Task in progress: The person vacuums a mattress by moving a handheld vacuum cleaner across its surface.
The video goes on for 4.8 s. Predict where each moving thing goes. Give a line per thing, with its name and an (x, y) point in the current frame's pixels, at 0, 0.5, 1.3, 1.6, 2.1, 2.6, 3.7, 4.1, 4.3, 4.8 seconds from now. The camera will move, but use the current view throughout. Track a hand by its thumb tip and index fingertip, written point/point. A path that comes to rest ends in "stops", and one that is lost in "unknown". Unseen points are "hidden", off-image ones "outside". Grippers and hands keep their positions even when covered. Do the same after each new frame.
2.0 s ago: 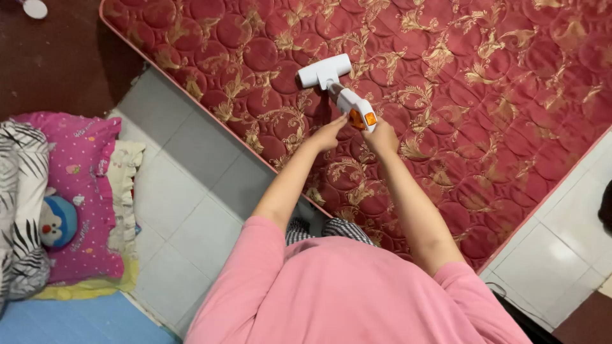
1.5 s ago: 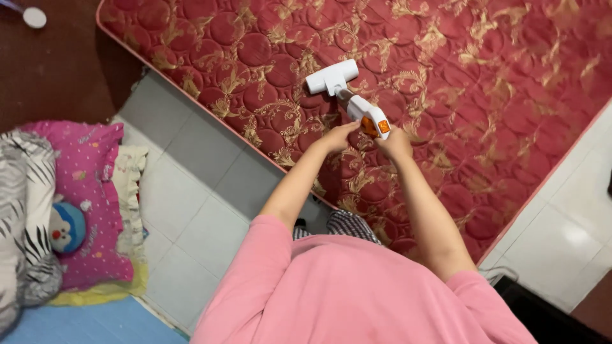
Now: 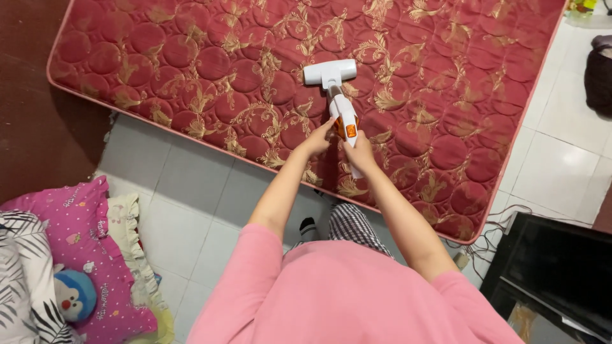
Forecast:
white and orange handheld vacuum cleaner: (339, 105) (340, 93) (343, 105) (343, 117) (349, 120) (359, 117) (332, 125) (337, 130) (340, 128) (364, 120)
left hand: (324, 144)/(334, 117) (325, 131)/(337, 105) (331, 141)/(340, 114) (332, 150)/(340, 127) (325, 142)/(346, 130) (332, 151)/(355, 130) (307, 147)/(326, 131) (311, 148)/(329, 137) (314, 147)/(333, 137) (339, 143)/(360, 126)
right hand: (345, 141)/(352, 135) (349, 125)/(353, 117) (347, 142)/(353, 130) (343, 154)/(350, 143) (344, 157)/(350, 146) (357, 147)/(366, 139) (326, 159)/(332, 149) (325, 167)/(333, 160) (329, 164)/(339, 153) (358, 154)/(367, 146)

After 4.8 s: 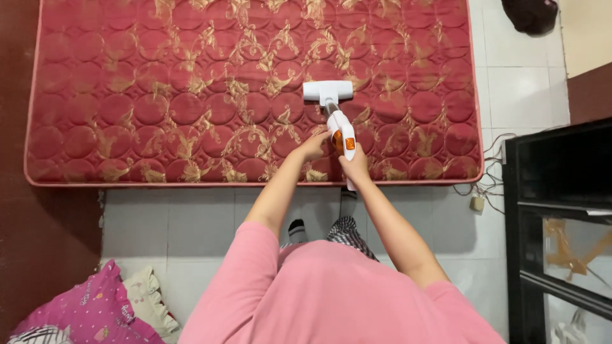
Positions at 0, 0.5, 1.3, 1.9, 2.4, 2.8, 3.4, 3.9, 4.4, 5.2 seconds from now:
white and orange handheld vacuum cleaner: (338, 121) (340, 106) (328, 111) (306, 140) (314, 133) (316, 127) (318, 178) (315, 234) (311, 245) (301, 168)
left hand: (321, 151)/(336, 128) (326, 143)/(337, 117) (309, 145)/(323, 122) (288, 165)/(303, 149) (289, 169)/(305, 149) (298, 168)/(304, 143) (301, 207)/(313, 183) (303, 248)/(318, 228) (303, 260)/(310, 239) (288, 200)/(296, 178)
right hand: (341, 155)/(348, 145) (349, 140)/(354, 127) (332, 147)/(335, 135) (306, 178)/(309, 167) (315, 165)/(316, 153) (318, 156)/(320, 145) (315, 203)/(318, 190) (312, 260)/(314, 247) (306, 276)/(310, 261) (301, 197)/(304, 182)

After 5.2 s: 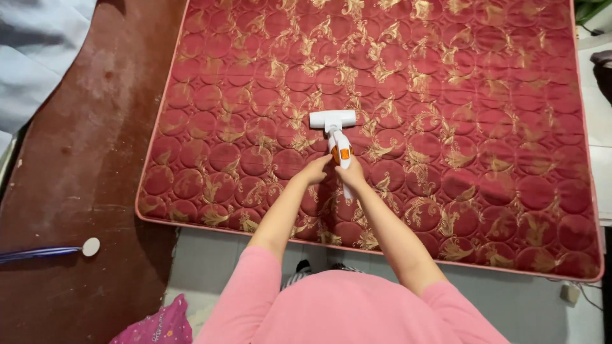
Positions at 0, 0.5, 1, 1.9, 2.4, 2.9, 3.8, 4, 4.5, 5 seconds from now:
white and orange handheld vacuum cleaner: (338, 141) (322, 123) (297, 135) (291, 101) (288, 71) (286, 76) (265, 101) (264, 99) (263, 79) (263, 62)
left hand: (324, 172)/(333, 153) (310, 156)/(314, 134) (288, 151)/(296, 137) (275, 130)/(286, 113) (269, 100)/(284, 86) (269, 103)/(282, 91) (251, 125)/(265, 107) (251, 125)/(262, 107) (250, 110)/(258, 89) (246, 105)/(257, 85)
right hand: (336, 166)/(340, 156) (319, 149)/(324, 139) (291, 163)/(295, 152) (288, 125)/(292, 116) (283, 93)/(288, 85) (280, 99)/(286, 90) (256, 126)/(262, 117) (258, 124)/(262, 115) (260, 105)/(265, 96) (262, 88)/(264, 79)

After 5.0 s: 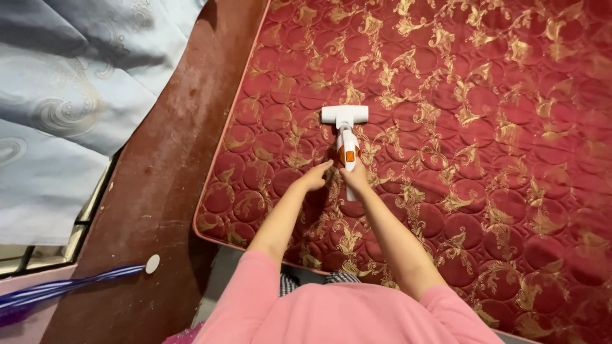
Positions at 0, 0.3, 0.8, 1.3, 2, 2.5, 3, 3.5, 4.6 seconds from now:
white and orange handheld vacuum cleaner: (347, 140) (344, 151) (322, 166) (301, 146) (300, 113) (300, 132) (294, 135) (277, 131) (262, 127)
left hand: (320, 180)/(334, 159) (321, 180)/(332, 159) (308, 187)/(320, 168) (280, 176)/(295, 155) (262, 161)/(267, 141) (284, 149)/(289, 145) (293, 142)/(301, 151) (265, 139)/(274, 146) (259, 146)/(251, 145)
right hand: (342, 169)/(345, 157) (340, 179)/(344, 167) (317, 198)/(320, 186) (295, 177)/(301, 165) (294, 140)/(299, 130) (292, 164)/(298, 156) (299, 164)/(296, 157) (307, 157)/(304, 157) (298, 140)/(296, 138)

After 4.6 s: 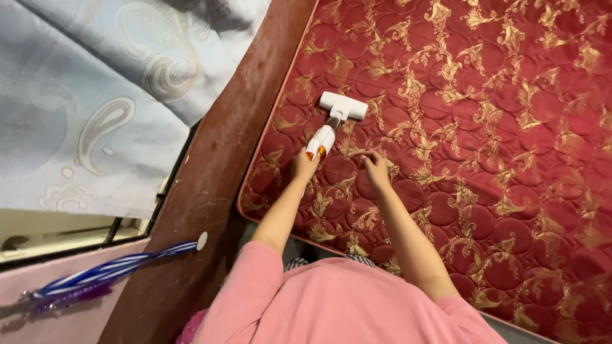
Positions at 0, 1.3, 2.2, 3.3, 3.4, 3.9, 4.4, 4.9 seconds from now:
white and orange handheld vacuum cleaner: (325, 135) (298, 168) (306, 129) (274, 183) (270, 184) (272, 180) (287, 154) (297, 130)
left hand: (319, 154)/(310, 151) (288, 188)/(280, 181) (299, 147)/(293, 141) (265, 206)/(256, 198) (261, 208)/(253, 200) (265, 203)/(255, 197) (279, 175)/(271, 168) (289, 148)/(281, 141)
right hand: (362, 156)/(360, 153) (325, 161)/(324, 156) (341, 176)/(341, 166) (296, 163)/(295, 155) (294, 162)/(293, 154) (299, 162)/(298, 156) (336, 159)/(335, 151) (351, 159)/(354, 152)

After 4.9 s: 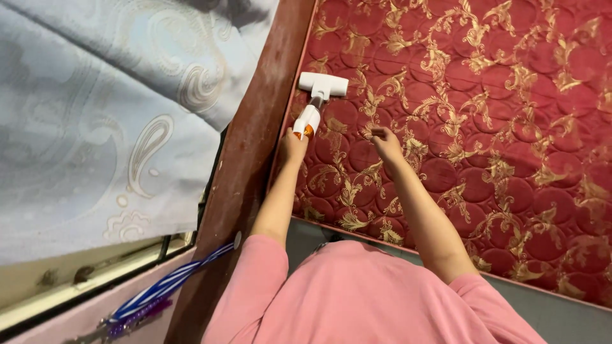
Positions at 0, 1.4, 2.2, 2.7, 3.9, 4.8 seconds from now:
white and orange handheld vacuum cleaner: (310, 116) (306, 92) (306, 92) (298, 119) (294, 185) (294, 207)
left hand: (304, 136)/(295, 130) (303, 112)/(292, 106) (302, 114)/(293, 108) (293, 142)/(283, 134) (291, 209)/(278, 200) (288, 229)/(279, 221)
right hand: (372, 137)/(372, 129) (381, 147)/(383, 140) (382, 145)/(384, 139) (374, 151)/(374, 143) (341, 180)/(338, 171) (329, 178)/(324, 170)

